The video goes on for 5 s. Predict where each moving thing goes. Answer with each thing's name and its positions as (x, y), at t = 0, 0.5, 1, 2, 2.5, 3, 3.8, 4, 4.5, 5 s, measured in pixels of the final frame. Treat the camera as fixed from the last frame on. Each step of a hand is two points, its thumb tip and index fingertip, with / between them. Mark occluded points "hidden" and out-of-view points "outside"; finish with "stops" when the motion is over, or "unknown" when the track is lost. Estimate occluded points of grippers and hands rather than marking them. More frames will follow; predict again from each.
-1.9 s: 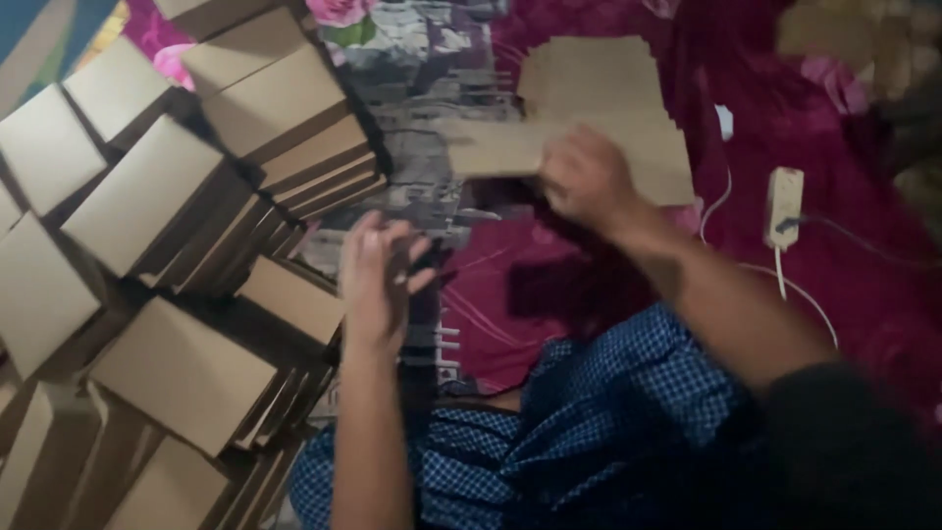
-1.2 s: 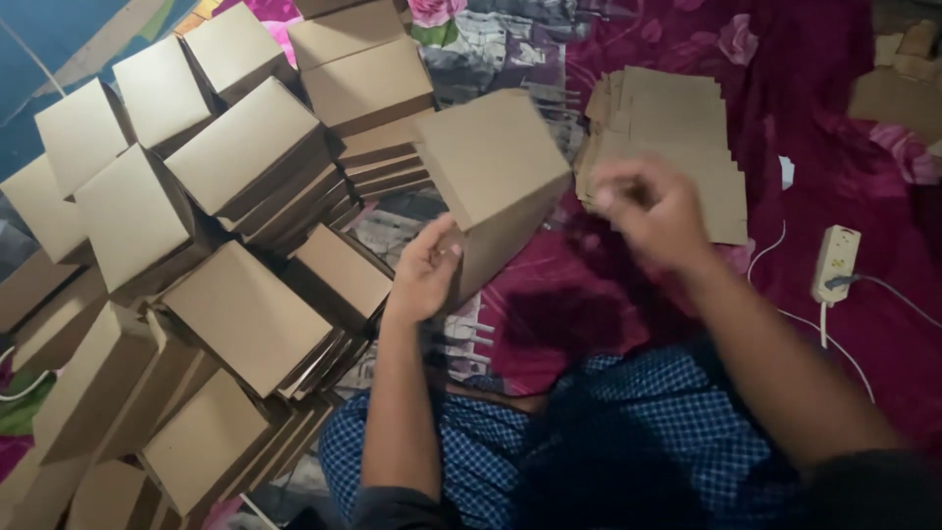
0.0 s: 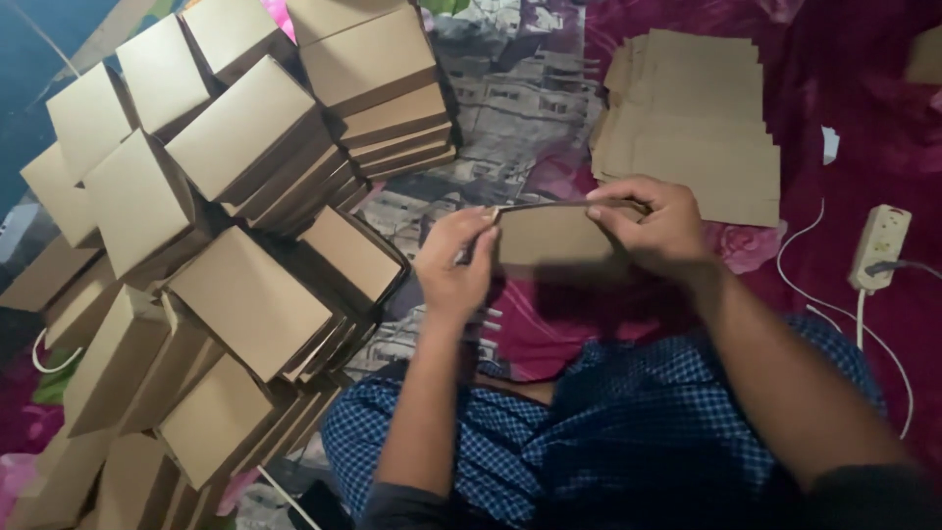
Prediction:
brown cardboard box blank: (559, 247) (548, 240) (543, 235) (649, 211) (653, 187) (650, 205) (688, 234) (680, 233) (669, 221) (664, 227)
left hand: (494, 224)/(490, 218) (466, 225)/(466, 224) (485, 244)/(476, 229) (547, 391)/(563, 375) (672, 432)/(646, 445) (539, 400)/(546, 377) (565, 423)/(573, 403) (600, 418)/(591, 414) (739, 521)/(708, 482) (553, 426)/(528, 398)
right hand: (589, 215)/(589, 194) (593, 207)/(602, 176) (597, 196)/(604, 185) (707, 152)/(714, 147) (724, 147)/(721, 144) (714, 156)/(728, 142) (770, 164)/(774, 156) (765, 167)/(766, 160) (752, 157)/(758, 144) (761, 156)/(774, 144)

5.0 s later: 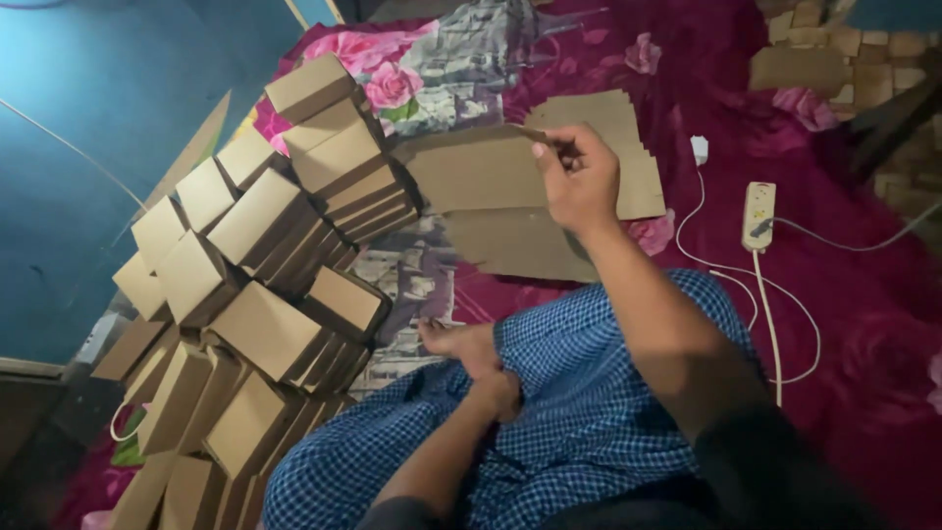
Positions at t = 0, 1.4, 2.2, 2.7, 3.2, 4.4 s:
brown cardboard box blank: (503, 203) (503, 192) (520, 190) (507, 177) (474, 216) (480, 233)
left hand: (530, 414)/(510, 398) (448, 283)/(438, 250) (486, 346)/(473, 342) (477, 267)/(486, 268) (459, 203)/(456, 186) (458, 203)/(464, 197)
right hand: (542, 148)/(545, 139) (545, 112)/(558, 101) (540, 135)/(551, 127) (558, 145)/(563, 134) (486, 203)/(486, 193) (489, 213)/(487, 210)

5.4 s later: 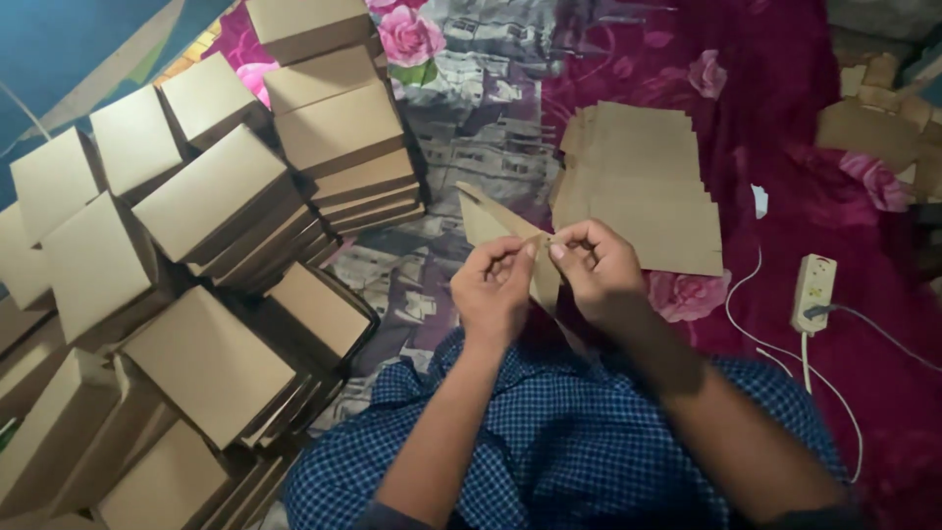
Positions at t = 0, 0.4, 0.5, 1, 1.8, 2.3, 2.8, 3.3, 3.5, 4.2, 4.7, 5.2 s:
brown cardboard box blank: (518, 247) (499, 239) (499, 239) (505, 234) (519, 251) (515, 247) (537, 275) (537, 289) (540, 291) (499, 254) (498, 246) (486, 255)
left hand: (527, 248)/(516, 241) (530, 247)/(518, 242) (532, 251)/(520, 244) (543, 255)/(539, 244) (548, 255)/(541, 243) (544, 258)/(544, 247) (543, 261)/(537, 246) (545, 268)/(532, 252) (545, 271)/(526, 252) (538, 264)/(535, 256) (539, 267)/(525, 257) (535, 256)/(535, 255)
right hand: (558, 249)/(556, 242) (556, 253)/(555, 245) (549, 255)/(555, 244) (554, 249)/(567, 247) (556, 249)/(572, 249) (553, 250)/(569, 247) (553, 256)/(559, 249) (550, 260)/(554, 258) (547, 258)/(552, 252) (540, 256)/(548, 257) (540, 258)/(549, 255) (547, 254)/(549, 263)

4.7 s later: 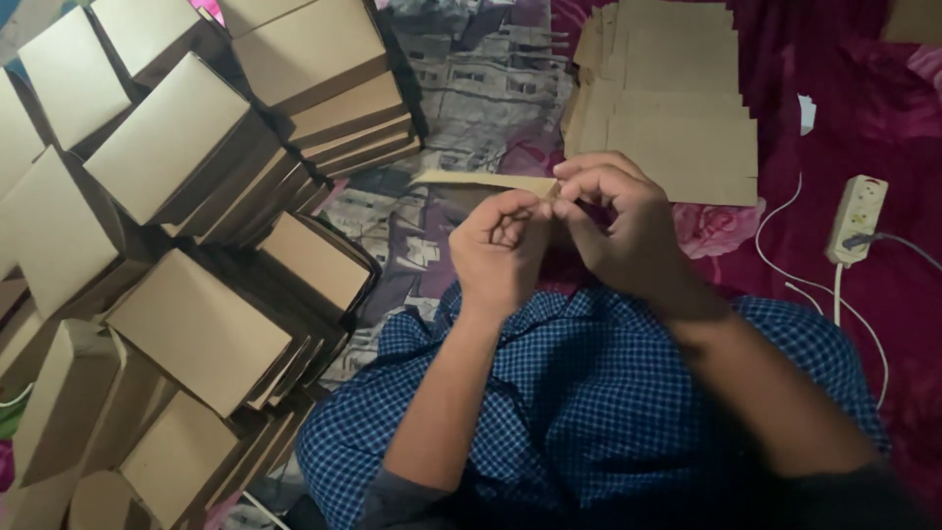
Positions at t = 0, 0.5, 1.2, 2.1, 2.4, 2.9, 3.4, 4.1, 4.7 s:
brown cardboard box blank: (503, 188) (490, 201) (490, 178) (510, 181) (522, 191) (501, 187) (497, 182) (515, 195) (530, 195)
left hand: (552, 210)/(535, 198) (547, 200)/(548, 199) (544, 201)/(546, 205) (548, 210)/(538, 194) (546, 211)/(538, 194) (540, 222)/(532, 199) (540, 214)/(533, 199) (526, 213)/(524, 210) (531, 208)/(527, 195)
right hand: (554, 202)/(564, 198) (562, 198)/(565, 208) (558, 198)/(557, 203) (561, 201)/(564, 208) (558, 200)/(563, 210) (551, 207)/(556, 213) (552, 203)/(557, 208) (547, 224)/(545, 215) (547, 202)/(566, 193)

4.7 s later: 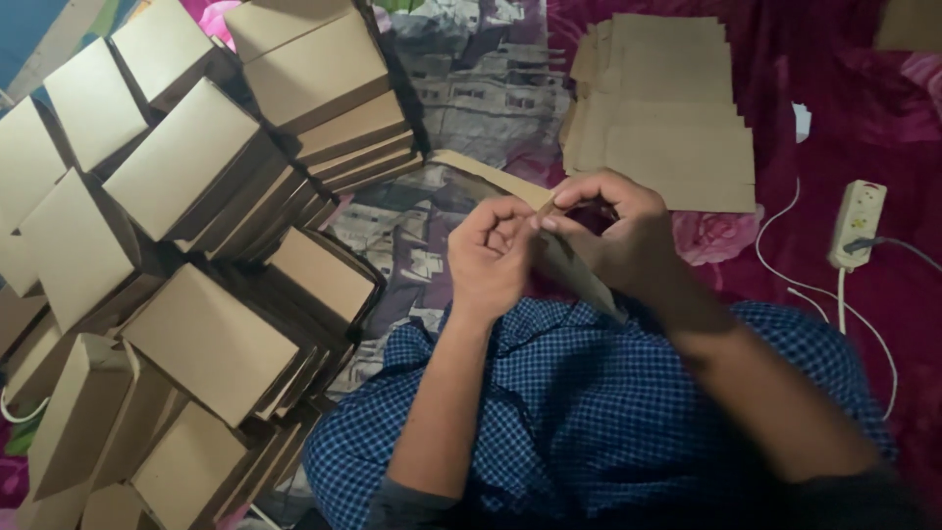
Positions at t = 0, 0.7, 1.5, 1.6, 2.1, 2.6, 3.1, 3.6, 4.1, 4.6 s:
brown cardboard box blank: (527, 206) (502, 170) (484, 207) (479, 201) (483, 180) (499, 179) (500, 178) (497, 179) (485, 175) (496, 199)
left hand: (529, 218)/(524, 206) (601, 270)/(616, 258) (511, 200)/(503, 212) (513, 204)/(505, 205) (513, 210)/(498, 187) (532, 226)/(506, 182) (542, 229)/(517, 172) (545, 230)/(521, 172) (549, 232)/(525, 185) (556, 244)/(559, 204)
right hand: (543, 212)/(562, 203) (601, 204)/(609, 131) (542, 234)/(526, 226) (539, 241)/(524, 231) (535, 247)/(529, 214) (532, 237)/(544, 224) (553, 223)/(560, 230) (564, 220)/(562, 223) (569, 212)/(556, 199) (568, 208)/(574, 164)

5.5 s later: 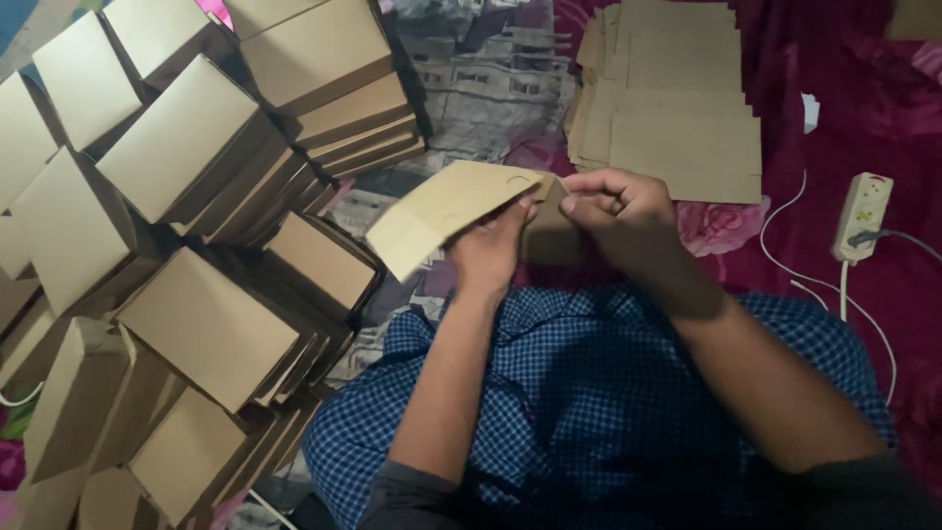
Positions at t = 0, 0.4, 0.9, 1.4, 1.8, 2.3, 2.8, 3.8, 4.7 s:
brown cardboard box blank: (486, 206) (482, 215) (481, 181) (527, 228) (524, 206) (524, 200) (518, 191) (505, 191) (502, 191)
left hand: (531, 187)/(530, 198) (532, 196)/(523, 183) (546, 203)/(528, 213) (524, 199)/(514, 197) (550, 218)/(521, 175) (539, 207)/(516, 196) (535, 207)/(515, 200) (544, 212)/(525, 193) (545, 211)/(536, 194)
right hand: (566, 203)/(566, 181) (572, 191)/(579, 172) (543, 215)/(548, 188) (553, 197)/(548, 198) (572, 187)/(565, 179) (559, 204)/(553, 198) (550, 200)/(555, 201) (556, 193)/(557, 192) (557, 190)/(562, 192)

